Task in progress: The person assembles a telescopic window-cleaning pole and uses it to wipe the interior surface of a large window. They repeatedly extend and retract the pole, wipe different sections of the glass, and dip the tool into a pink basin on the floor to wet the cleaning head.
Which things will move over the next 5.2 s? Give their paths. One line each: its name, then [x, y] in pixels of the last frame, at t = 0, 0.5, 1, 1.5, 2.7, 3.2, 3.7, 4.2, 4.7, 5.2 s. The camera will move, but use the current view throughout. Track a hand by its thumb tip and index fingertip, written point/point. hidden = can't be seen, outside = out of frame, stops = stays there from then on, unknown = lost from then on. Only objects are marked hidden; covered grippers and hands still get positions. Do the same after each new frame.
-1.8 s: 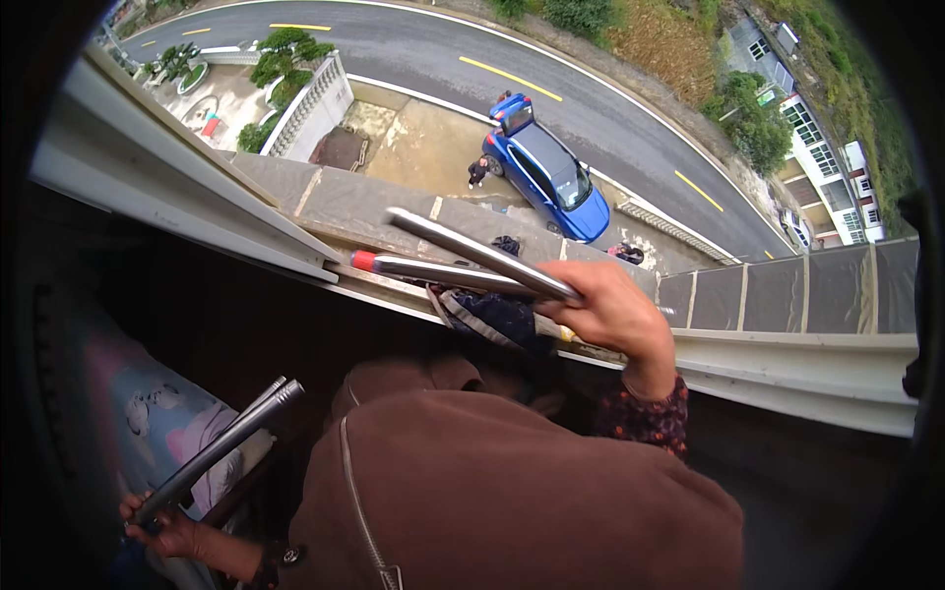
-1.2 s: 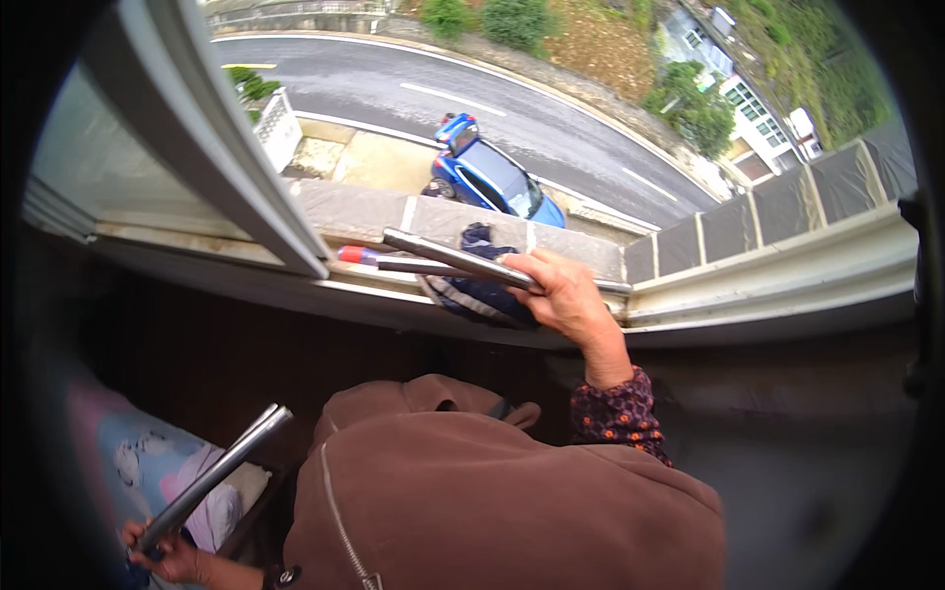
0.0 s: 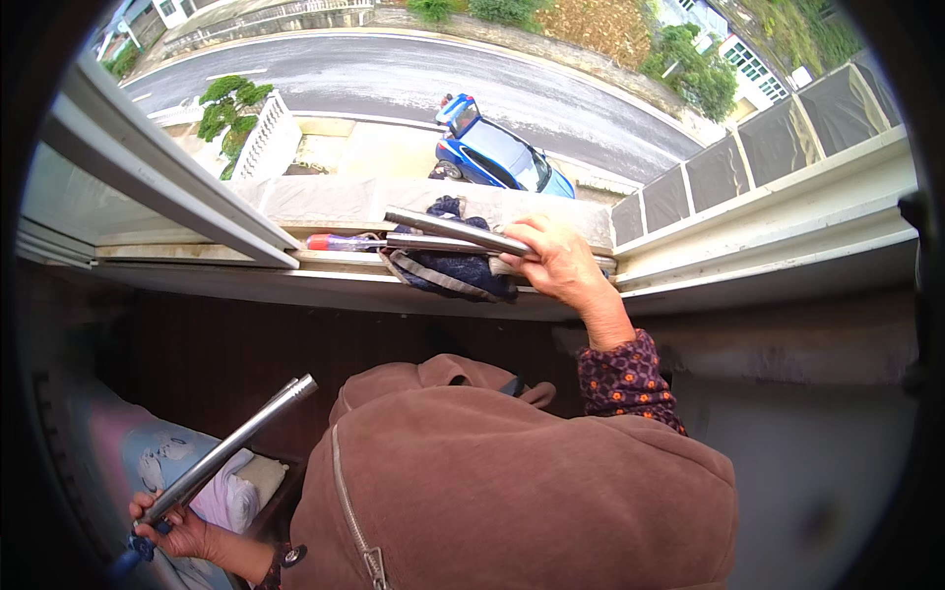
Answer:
blue-headed squeegee on steel shaft: [162, 519] [174, 469] [164, 471] [149, 512] [144, 487] [114, 485] hidden hidden hidden hidden
plain steel extension tube: [226, 448] [239, 395] [208, 436] [303, 390] [335, 416] [279, 418] [225, 431] [180, 480] [131, 456] [110, 398]
steel tube with blue grip: [487, 239] [417, 247] [282, 373] [397, 342] [412, 359] [354, 384] [315, 366] [248, 372] [200, 337] [183, 307]
left hand: [142, 530]/[136, 503] [135, 483]/[137, 461] [142, 457]/[144, 428] [115, 528]/[113, 509] [94, 497]/[95, 465] [102, 490]/[106, 474] [81, 475]/[88, 450] unknown
right hand: [511, 259]/[510, 236] [441, 315]/[424, 287] [312, 410]/[305, 396] [397, 384]/[383, 366] [422, 389]/[416, 379] [371, 401]/[353, 393] [345, 398]/[337, 384] [322, 427]/[318, 420] [292, 393]/[294, 382] [267, 381]/[262, 373]

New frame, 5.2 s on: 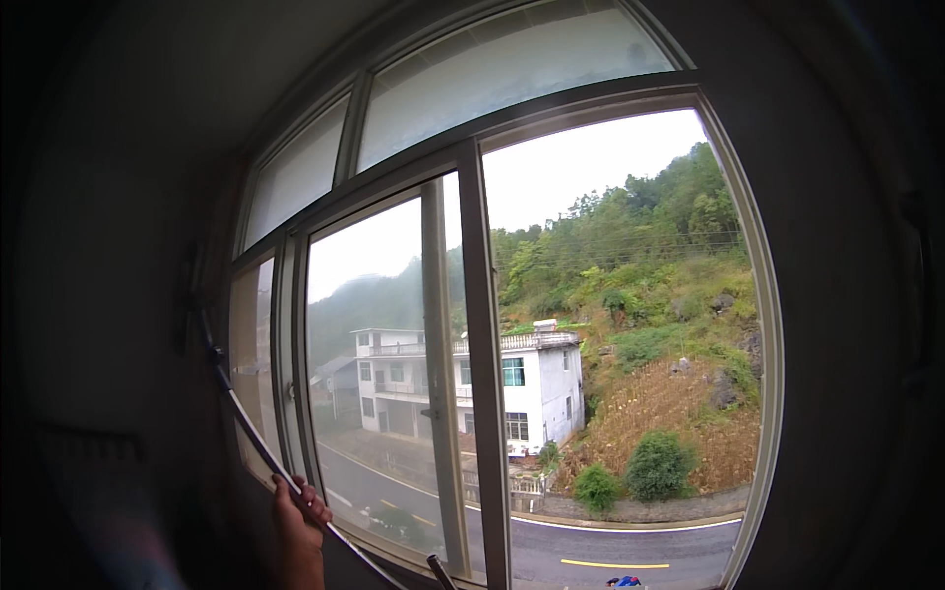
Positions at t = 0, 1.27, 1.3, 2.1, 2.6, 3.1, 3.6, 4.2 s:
blue-headed squeegee on steel shaft: [229, 391] [276, 435] [277, 436] [251, 450] [251, 461] [189, 474] [170, 494] [162, 494]
plain steel extension tube: [362, 558] outside outside outside outside outside outside outside
steel tube with blue grip: [440, 572] outside outside outside outside outside outside outside
left hand: [268, 473]/[299, 481] [288, 474]/[306, 489] [289, 474]/[304, 490] [263, 486]/[283, 502] [265, 491]/[278, 503] [193, 493]/[222, 510] [173, 508]/[203, 524] [166, 506]/[194, 525]

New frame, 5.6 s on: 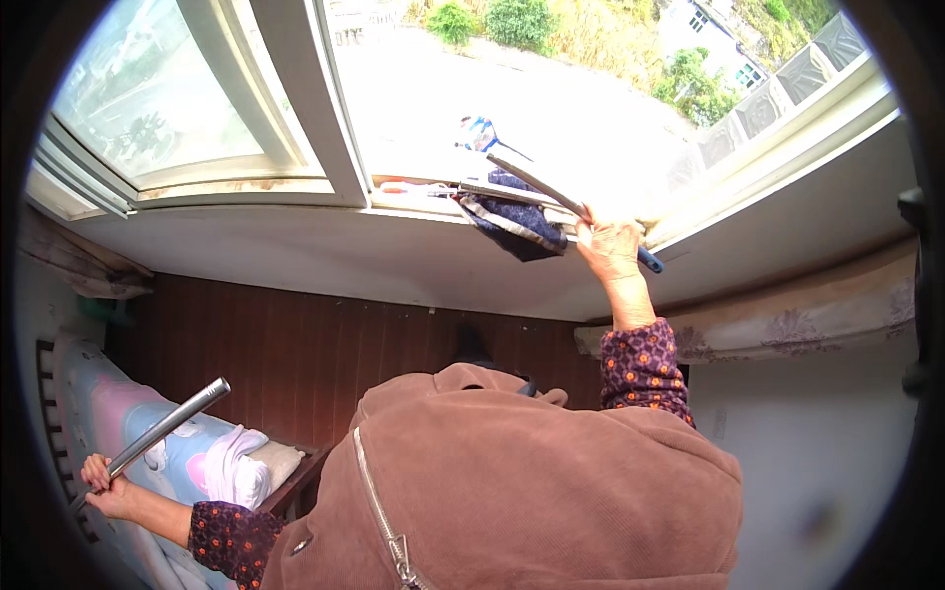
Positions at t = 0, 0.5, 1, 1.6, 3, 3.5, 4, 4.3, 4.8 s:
blue-headed squeegee on steel shaft: [80, 501] [81, 487] [76, 470] [92, 468] [88, 479] [117, 462] [127, 441] [125, 431] [110, 425]
plain steel extension tube: [167, 425] [179, 415] [185, 403] [205, 379] [184, 411] [226, 378] [238, 360] [237, 352] [239, 347]
plain steel extension tube: [524, 195] [524, 195] [530, 205] [423, 273] [432, 281] [469, 191] [408, 230] [412, 242] [421, 264]
steel tube with blue grip: [576, 209] [576, 210] [571, 212] [494, 241] [436, 289] [499, 210] [475, 217] [478, 237] [481, 259]
left hand: [80, 495]/[91, 484] [85, 476]/[98, 467] [82, 461]/[96, 450] [100, 444]/[111, 444] [97, 456]/[109, 452] [129, 452]/[136, 433] [136, 430]/[147, 417] [135, 423]/[146, 411] [125, 416]/[135, 397]
right hand: [575, 221]/[582, 215] [572, 217]/[578, 205] [570, 222]/[570, 205] [509, 273]/[500, 250] [454, 276]/[436, 257] [488, 195]/[475, 192] [444, 215]/[424, 220] [440, 233]/[428, 241] [433, 258]/[421, 256]

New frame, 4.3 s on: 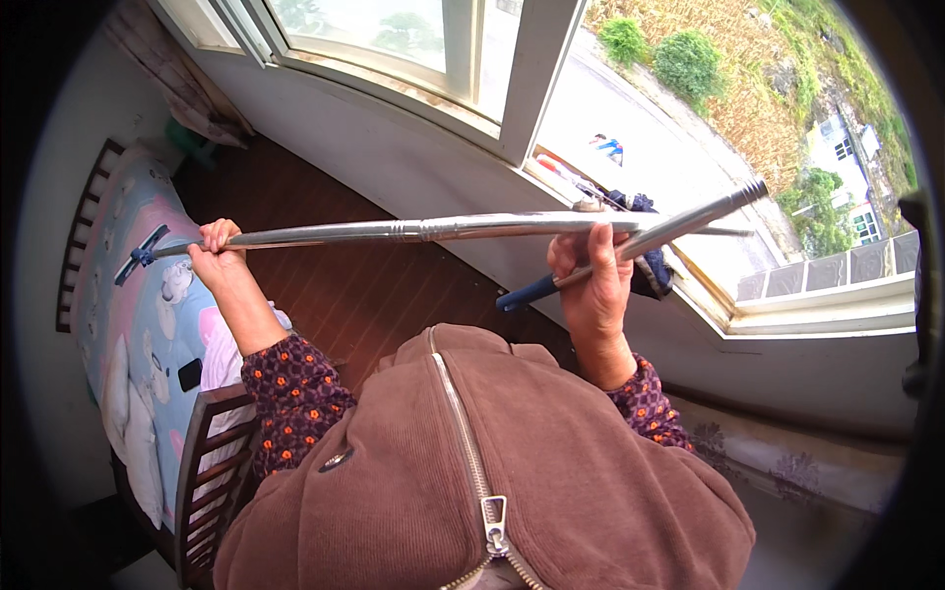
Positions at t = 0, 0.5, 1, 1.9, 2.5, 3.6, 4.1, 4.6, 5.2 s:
blue-headed squeegee on steel shaft: [168, 251] [156, 238] [138, 243] [134, 131] [122, 142] [109, 144] [101, 136] [104, 135] hidden
plain steel extension tube: [320, 235] [328, 231] [317, 224] [304, 209] [283, 235] [268, 212] [281, 204] [290, 199] [222, 162]
plain steel extension tube: [591, 223] [584, 243] [541, 234] [473, 291] [445, 305] [442, 314] [448, 295] [455, 285] [425, 283]
steel tube with blue grip: [632, 248] [620, 268] [617, 273] [560, 301] [529, 305] [541, 310] [545, 293] [542, 289] [537, 268]
left hand: [181, 249]/[201, 243] [176, 237]/[199, 225] [160, 238]/[186, 225] [167, 143]/[184, 142] [162, 157]/[170, 175] [174, 170]/[190, 173] [179, 164]/[199, 163] [196, 170]/[230, 160] [249, 163]/[295, 204]
right hand: [604, 228]/[588, 228] [583, 245]/[569, 237] [644, 267]/[651, 233] [533, 326]/[532, 319] [508, 334]/[507, 332] [531, 356]/[528, 354] [530, 338]/[528, 337] [517, 326]/[516, 322] [495, 302]/[486, 281]

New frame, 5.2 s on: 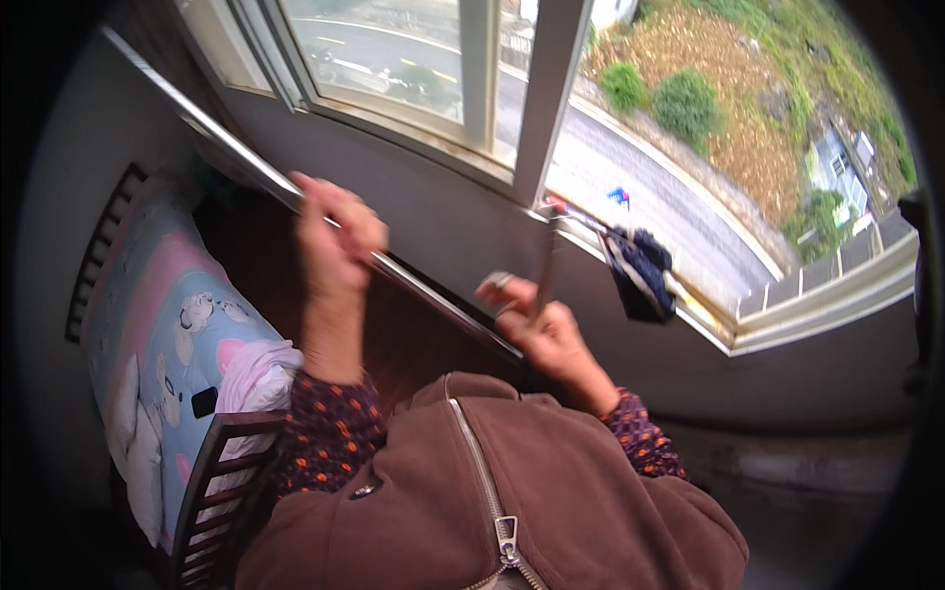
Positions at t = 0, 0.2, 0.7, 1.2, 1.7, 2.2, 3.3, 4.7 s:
blue-headed squeegee on steel shaft: [140, 62] [112, 82] [88, 102] [89, 109] [76, 131] [78, 135] hidden hidden
plain steel extension tube: [273, 177] [190, 138] [150, 143] [147, 154] [129, 170] [133, 171] hidden [152, 162]
plain steel extension tube: [443, 305] [371, 255] [357, 255] [343, 261] [327, 262] [333, 259] [241, 7] [289, 224]
steel tube with blue grip: [543, 288] [583, 333] [568, 343] [581, 338] [597, 326] [602, 318] [412, 148] [436, 313]
left hand: [296, 182]/[334, 220] [199, 127]/[229, 157] [151, 110]/[170, 143] [150, 127]/[171, 152] [137, 148]/[158, 171] [148, 151]/[170, 174] [237, 43]/[304, 17] [111, 165]/[148, 157]
right hand: [507, 318]/[498, 301] [573, 347]/[583, 324] [544, 361]/[562, 329] [551, 353]/[571, 320] [570, 344]/[593, 307] [561, 336]/[581, 312] [530, 259]/[526, 253] [469, 319]/[469, 304]

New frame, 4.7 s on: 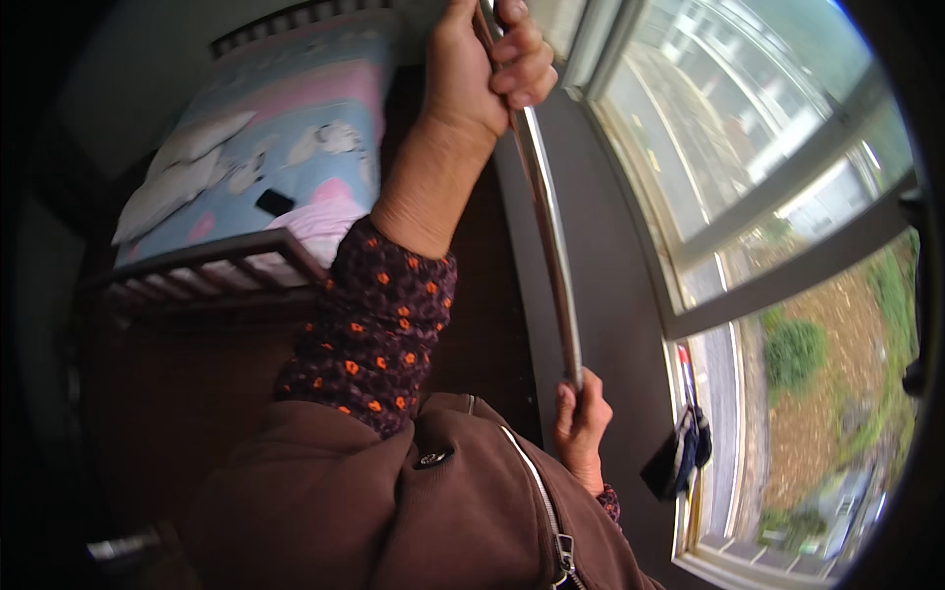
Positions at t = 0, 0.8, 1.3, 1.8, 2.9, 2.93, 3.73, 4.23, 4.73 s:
blue-headed squeegee on steel shaft: hidden hidden hidden hidden [300, 518] [302, 519] [282, 527] [274, 515] [300, 509]
plain steel extension tube: [486, 18] [55, 189] [46, 256] [48, 377] [380, 507] [382, 507] [335, 530] [338, 491] [355, 459]
plain steel extension tube: [542, 199] [167, 245] [177, 246] [183, 369] [454, 490] [456, 489] [447, 547] [438, 473] [482, 351]
steel tube with blue grip: [574, 376] [251, 244] [346, 194] [307, 164] [219, 243] [214, 248] hidden hidden hidden
left hand: outside/[500, 13] [54, 198]/[68, 202] [47, 254]/[61, 255] [60, 392]/[75, 378] [446, 492]/[461, 479] [444, 492]/[461, 480] [365, 531]/[389, 531] [387, 476]/[402, 460] [386, 426]/[406, 413]
right hand: [560, 384]/[568, 374] [270, 266]/[255, 268] [349, 209]/[353, 196] [288, 159]/[291, 144] [272, 406]/[262, 420] [272, 412]/[264, 425] [252, 490]/[255, 493] [334, 489]/[346, 470] [349, 469]/[353, 462]

